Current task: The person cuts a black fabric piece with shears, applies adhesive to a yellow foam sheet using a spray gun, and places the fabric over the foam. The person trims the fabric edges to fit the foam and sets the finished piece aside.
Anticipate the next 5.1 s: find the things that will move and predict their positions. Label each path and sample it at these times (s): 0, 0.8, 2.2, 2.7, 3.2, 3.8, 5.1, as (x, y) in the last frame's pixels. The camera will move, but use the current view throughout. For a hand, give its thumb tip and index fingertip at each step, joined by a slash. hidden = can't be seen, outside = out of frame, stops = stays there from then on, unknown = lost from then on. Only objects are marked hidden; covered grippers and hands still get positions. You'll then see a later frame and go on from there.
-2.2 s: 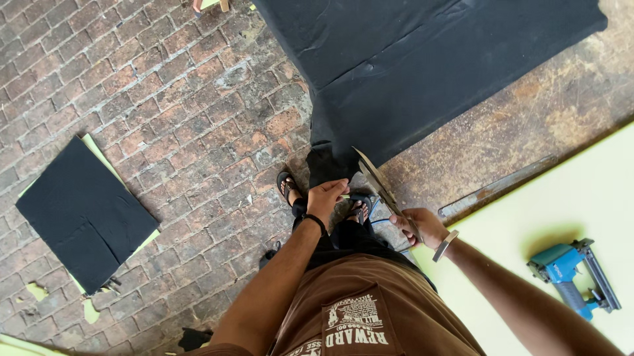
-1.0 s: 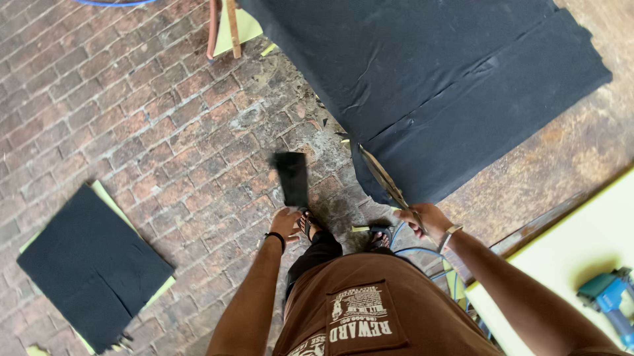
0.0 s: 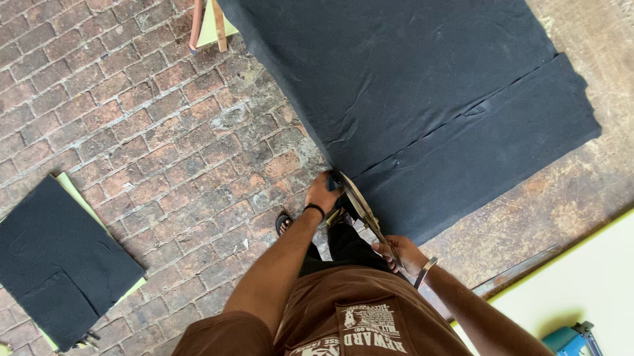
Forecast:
large metal shears: (369, 218) (349, 161) outside outside (214, 3) (217, 7) outside
long black fabric offcut: hidden (328, 174) (110, 126) (58, 92) (92, 37) stops
left hand: (343, 188)/(330, 172) (317, 174)/(313, 173) (50, 144)/(53, 146) outside outside outside outside
right hand: (376, 244)/(384, 253) (351, 179)/(363, 191) outside outside (200, 12)/(203, 28) (193, 11)/(195, 27) outside

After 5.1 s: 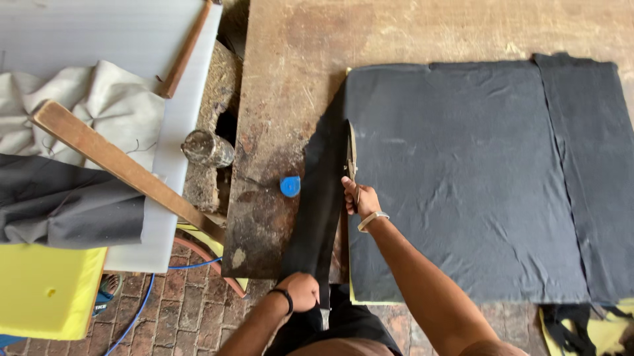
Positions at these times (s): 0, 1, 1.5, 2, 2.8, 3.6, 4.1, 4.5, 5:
large metal shears: (352, 168) (375, 255) outside outside outside outside outside outside outside
black fabric-covered foam panel: (485, 183) (485, 183) (485, 183) (485, 183) (481, 196) (554, 150) (533, 210) (474, 146) (455, 174)
wide black fabric offcut: (317, 203) (321, 196) (338, 300) outside outside hidden hidden hidden hidden
left hand: (311, 296)/(316, 300) (286, 263)/(272, 244) outside outside (530, 333)/(520, 324) outside outside/(615, 253) (393, 224)/(379, 203) (510, 245)/(505, 216)
right hand: (345, 177)/(348, 194) (364, 281)/(366, 293) outside outside outside outside outside outside outside

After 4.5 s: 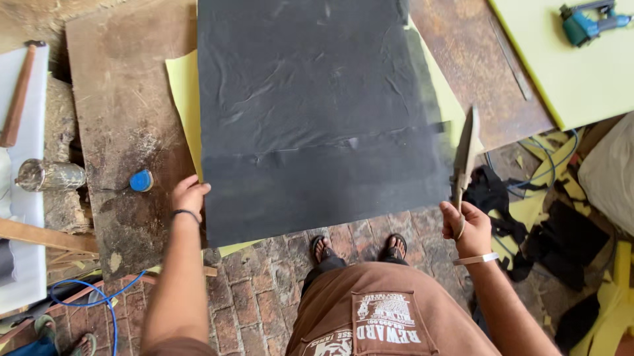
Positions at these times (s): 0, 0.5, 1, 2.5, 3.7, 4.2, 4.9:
large metal shears: (461, 178) (465, 199) (491, 226) (450, 157) (449, 162) (435, 136) (394, 45)
black fabric-covered foam panel: (312, 99) (307, 128) (286, 115) stops
left hand: (214, 187)/(202, 175) (316, 166)/(303, 145) (444, 181)/(461, 177) (483, 179)/(486, 182) (433, 115)/(435, 113) (433, 110)/(434, 109) (467, 76)/(470, 73)
right hand: (446, 204)/(447, 217) (452, 225)/(456, 235) (485, 249)/(494, 258) (453, 198)/(461, 206) (452, 185)/(463, 193) (431, 149)/(441, 161) (386, 56)/(397, 73)

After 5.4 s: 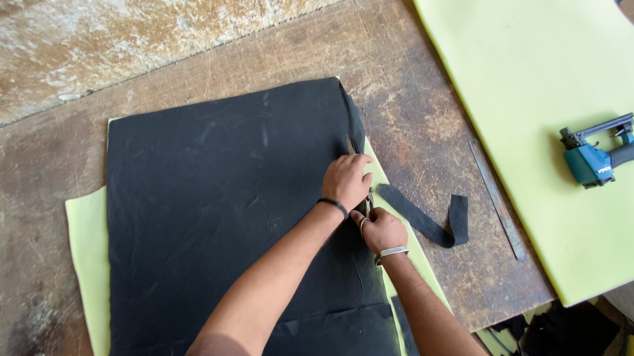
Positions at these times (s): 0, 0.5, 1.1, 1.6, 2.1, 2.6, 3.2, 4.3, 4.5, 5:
large metal shears: (367, 196) (344, 131) (366, 171) (427, 316) outside outside outside outside outside outside
black fabric-covered foam panel: (238, 237) (238, 237) (238, 237) (261, 281) (252, 291) stops
left hand: (371, 173)/(370, 160) (372, 130)/(375, 121) (335, 180)/(339, 175) outside outside outside outside outside outside outside
right hand: (355, 216)/(371, 225) (352, 184)/(359, 187) (354, 193)/(364, 207) (431, 349)/outside outside outside outside outside outside outside

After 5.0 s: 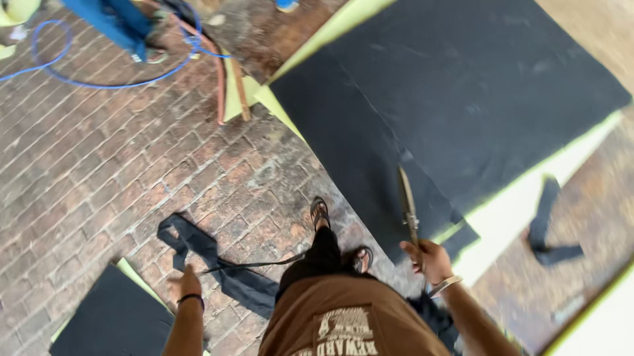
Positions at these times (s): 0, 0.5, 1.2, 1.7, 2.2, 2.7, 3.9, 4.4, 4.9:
large metal shears: (411, 218) (455, 288) (445, 283) (480, 284) (475, 256) (467, 239) (420, 196) (408, 192) (399, 173)
left hand: (193, 257)/(175, 268) (397, 190)/(416, 169) (402, 177)/(410, 176) (444, 217)/(442, 217) (448, 215)/(447, 215) (449, 206)/(448, 211) (384, 132)/(399, 120) (363, 136)/(362, 136) (371, 131)/(370, 132)
right hand: (402, 243)/(408, 254) (431, 304)/(428, 320) (412, 294)/(410, 311) (470, 315)/(491, 317) (475, 282)/(487, 278) (460, 259)/(471, 255) (419, 222)/(434, 226) (410, 219)/(426, 221) (400, 196)/(414, 202)

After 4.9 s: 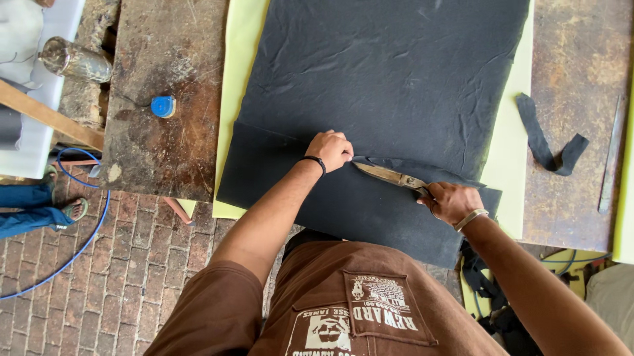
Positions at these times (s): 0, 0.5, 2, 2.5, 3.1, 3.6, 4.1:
large metal shears: (402, 180) (374, 171) (289, 151) (392, 146) (579, 185) (574, 180) (574, 180)
narrow black fabric strip: (545, 153) (545, 153) (545, 153) (545, 153) (571, 144) (603, 142) (603, 142)
short black fabric piece: (484, 214) (484, 214) (484, 214) (484, 214) (484, 214) (484, 214) (498, 189)
thin black fabric trimming: (421, 169) (421, 169) (421, 169) (421, 169) (421, 169) (424, 170) (412, 183)
left hand: (349, 155)/(348, 156) (347, 151)/(349, 154) (349, 136)/(350, 138) (261, 148)/(258, 149) (385, 167)/(377, 143) (461, 188)/(455, 165) (431, 207)/(424, 209)
right hand: (416, 199)/(432, 193) (378, 192)/(395, 184) (292, 174)/(301, 162) (372, 166)/(383, 176) (558, 193)/(554, 211) (502, 228)/(529, 205) (539, 183)/(544, 181)

